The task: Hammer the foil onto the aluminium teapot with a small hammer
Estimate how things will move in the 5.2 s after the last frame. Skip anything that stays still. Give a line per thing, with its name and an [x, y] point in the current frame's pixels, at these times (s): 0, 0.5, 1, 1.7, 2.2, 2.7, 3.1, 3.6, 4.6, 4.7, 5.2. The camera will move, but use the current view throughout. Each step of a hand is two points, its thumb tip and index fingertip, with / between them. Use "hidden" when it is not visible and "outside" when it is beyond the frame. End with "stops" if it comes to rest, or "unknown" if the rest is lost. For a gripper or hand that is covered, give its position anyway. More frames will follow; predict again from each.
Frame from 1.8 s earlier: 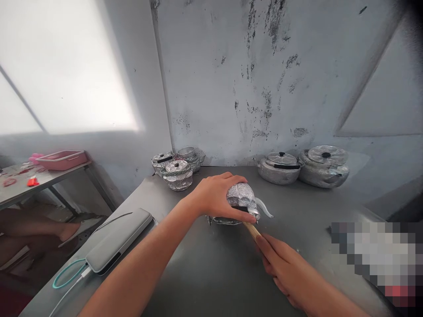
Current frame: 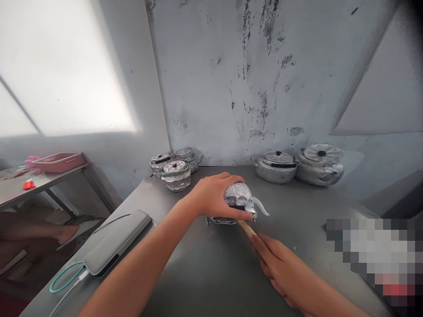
foil-wrapped aluminium teapot: [232, 202] [231, 201] [225, 199] [211, 191] [222, 202] [217, 187] [221, 189] [222, 191] [220, 195] [221, 194] [224, 196]
small wooden-handled hammer: [258, 243] [257, 242] [261, 238] [256, 223] [278, 207] [257, 221] [258, 224] [259, 227] [260, 254] [259, 252] [259, 249]
left hand: [254, 219]/[248, 183] [251, 218]/[246, 182] [240, 216]/[240, 180] [206, 188]/[210, 173] [205, 185]/[199, 190] [214, 188]/[211, 164] [222, 199]/[229, 169] [232, 208]/[233, 175] [245, 215]/[238, 182] [247, 214]/[239, 181] [252, 202]/[244, 184]
right hand: [249, 232]/[252, 258] [251, 236]/[253, 258] [255, 233]/[259, 258] [259, 232]/[281, 249] [268, 220]/[298, 242] [258, 229]/[283, 245] [260, 231]/[278, 251] [261, 232]/[277, 252] [243, 235]/[248, 249] [241, 233]/[247, 248] [245, 235]/[249, 249]

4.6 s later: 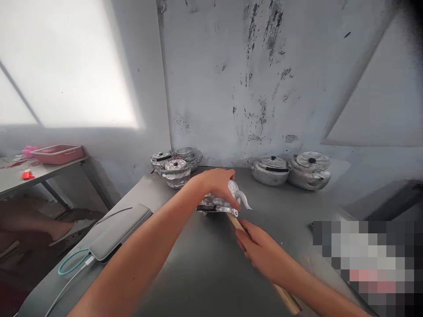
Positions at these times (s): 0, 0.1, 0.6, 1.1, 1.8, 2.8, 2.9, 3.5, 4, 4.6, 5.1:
small wooden-handled hammer: [251, 246] [250, 244] [250, 242] [249, 240] [245, 238] [243, 236] stops
left hand: [241, 212]/[235, 183] [242, 211]/[236, 181] [247, 201]/[240, 184] [243, 196]/[237, 183] [238, 195]/[235, 183] [237, 195]/[234, 183] [237, 195]/[234, 183] [236, 194]/[233, 182] [238, 190]/[234, 182] [240, 185]/[234, 184] [239, 186]/[235, 185]
right hand: [237, 229]/[241, 241] [236, 228]/[240, 240] [239, 229]/[242, 242] [241, 230]/[245, 244] [238, 232]/[227, 214] stops

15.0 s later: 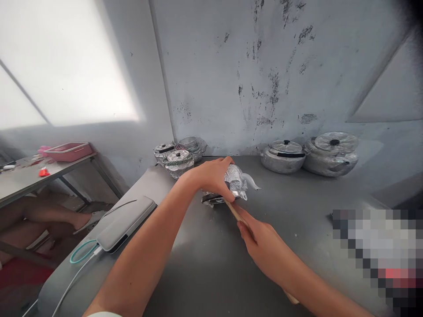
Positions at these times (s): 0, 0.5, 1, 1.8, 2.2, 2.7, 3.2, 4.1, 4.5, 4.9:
small wooden-handled hammer: [247, 231] [248, 230] [251, 229] [257, 223] [259, 226] [257, 233] [255, 232] stops
left hand: [232, 200]/[236, 168] [232, 200]/[236, 167] [232, 200]/[236, 168] [240, 189]/[237, 157] [240, 199]/[238, 161] [250, 204]/[247, 166] [250, 202]/[249, 167] [249, 200]/[249, 166] stops
right hand: [240, 221]/[231, 202] [242, 222]/[232, 203] [243, 219]/[233, 199] [252, 220]/[242, 203] [251, 220]/[241, 203] [248, 221]/[238, 206] [246, 221]/[236, 208] [247, 222]/[236, 209] [246, 224]/[236, 206] [247, 221]/[237, 205]

